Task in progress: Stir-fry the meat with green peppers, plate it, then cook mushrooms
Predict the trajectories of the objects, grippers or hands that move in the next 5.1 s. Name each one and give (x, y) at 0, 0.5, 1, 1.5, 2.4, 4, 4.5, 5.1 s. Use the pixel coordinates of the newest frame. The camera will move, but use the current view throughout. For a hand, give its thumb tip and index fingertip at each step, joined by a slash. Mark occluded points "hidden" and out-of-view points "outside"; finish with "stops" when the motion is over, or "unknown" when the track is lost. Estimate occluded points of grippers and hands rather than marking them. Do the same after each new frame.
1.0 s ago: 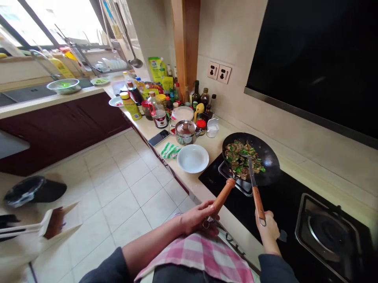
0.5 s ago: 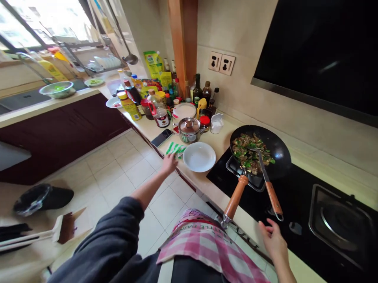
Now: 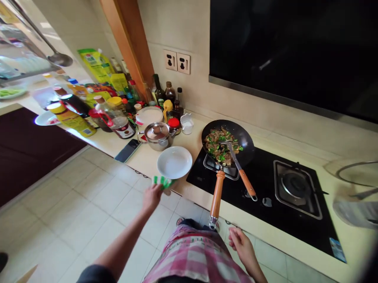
black wok with wooden handle: (227, 144) (227, 144) (227, 144) (227, 144) (233, 147) (246, 144) stops
metal spatula with wooden handle: (240, 169) (240, 169) (240, 169) (240, 169) (271, 185) hidden (246, 154) (257, 153)
green and white striped cloth: (162, 183) (213, 201) (219, 206) (138, 159) (148, 158) stops
white serving plate: (175, 163) (175, 163) (175, 163) (175, 163) (175, 163) (175, 163) (174, 163) (181, 146)
left hand: (161, 189)/(164, 186) (217, 209)/(219, 211) (219, 215)/(221, 212) (142, 166)/(140, 163) (240, 208)/(238, 206) (193, 183)/(192, 184) (174, 176)/(169, 172) (174, 155)/(168, 148)
right hand: (230, 229)/(227, 230) (225, 197)/(226, 206) unknown

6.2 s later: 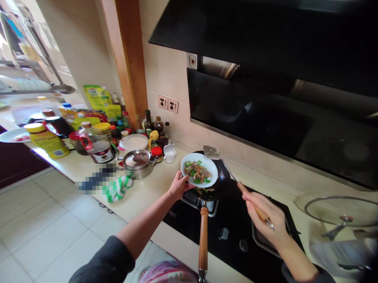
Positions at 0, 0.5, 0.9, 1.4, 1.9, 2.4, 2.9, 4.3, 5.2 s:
metal spatula with wooden handle: (236, 182) (226, 180) (223, 184) (229, 185) (239, 187) (235, 195) (238, 181) (244, 183) (237, 195)
white serving plate: (199, 171) (169, 184) (165, 184) (176, 182) (203, 172) (204, 173) (189, 184) (194, 179) (202, 179)
left hand: (192, 175)/(187, 172) (159, 196)/(154, 190) (154, 198)/(150, 190) (165, 190)/(160, 185) (195, 177)/(190, 175) (195, 180)/(191, 177) (179, 191)/(174, 186) (185, 185)/(181, 181) (193, 185)/(189, 182)
right hand: (249, 204)/(244, 194) (234, 187)/(232, 183) (234, 179)/(233, 180) (242, 188)/(240, 186) (258, 195)/(253, 191) (247, 224)/(241, 211) (241, 188)/(242, 184) (264, 190)/(259, 187) (249, 226)/(243, 215)

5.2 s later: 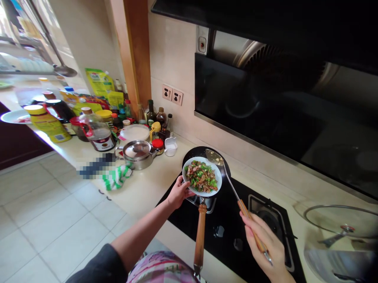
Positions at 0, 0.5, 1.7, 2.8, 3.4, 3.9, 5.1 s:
metal spatula with wooden handle: (237, 197) hidden (221, 180) (246, 180) (237, 197) (247, 198) (213, 193)
white serving plate: (202, 176) (195, 171) (159, 181) (192, 172) (203, 175) (199, 176) (169, 201)
left hand: (192, 181)/(188, 178) (187, 178)/(182, 175) (148, 196)/(143, 190) (183, 179)/(178, 175) (193, 181)/(189, 176) (189, 183)/(185, 178) (158, 212)/(156, 208)

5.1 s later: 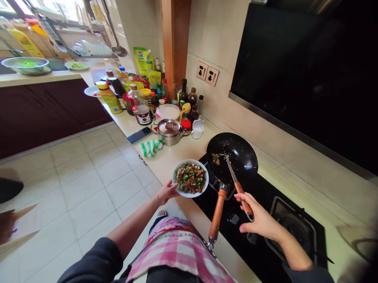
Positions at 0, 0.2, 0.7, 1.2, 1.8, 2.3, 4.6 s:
black wok with wooden handle: (232, 160) (232, 160) (238, 161) (227, 162) (177, 150) (181, 150) (159, 149)
metal spatula with wooden handle: (236, 182) (241, 179) (266, 188) (253, 192) (213, 183) (208, 187) (192, 198)
left hand: (181, 183)/(179, 180) (181, 186)/(179, 190) (234, 211)/(226, 211) (206, 217)/(201, 211) (151, 210)/(147, 207) (148, 204)/(149, 200) (149, 213)/(144, 209)
right hand: (239, 221)/(236, 198) (245, 195)/(247, 190) (279, 203)/(274, 192) (264, 208)/(261, 197) (224, 197)/(222, 189) (215, 205)/(215, 194) (188, 222)/(189, 215)

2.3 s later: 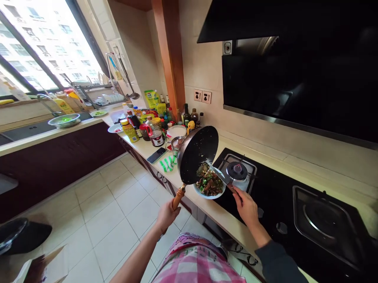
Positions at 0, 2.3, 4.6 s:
black wok with wooden handle: (198, 154) (185, 153) hidden
metal spatula with wooden handle: (226, 182) (215, 192) hidden
right hand: (237, 195)/(234, 188) (217, 211)/(216, 208) unknown

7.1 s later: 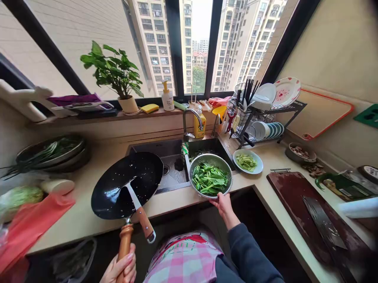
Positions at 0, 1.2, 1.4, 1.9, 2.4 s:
black wok with wooden handle: (128, 185) (155, 162) (154, 159) stops
metal spatula with wooden handle: (139, 208) (154, 173) (153, 168) hidden hidden
metal bowl of leafy greens: (211, 176) (199, 152) stops
curved chrome faucet: (192, 112) (189, 112) (184, 111) (182, 122) (182, 123)
left hand: (136, 251)/(133, 252) (141, 187)/(132, 186) (152, 172)/(147, 173) (177, 143)/(178, 145) (171, 144)/(173, 146)
right hand: (216, 192)/(221, 189) (198, 127)/(203, 125) (188, 129)/(190, 130) (190, 136)/(189, 132) (166, 143)/(168, 145)

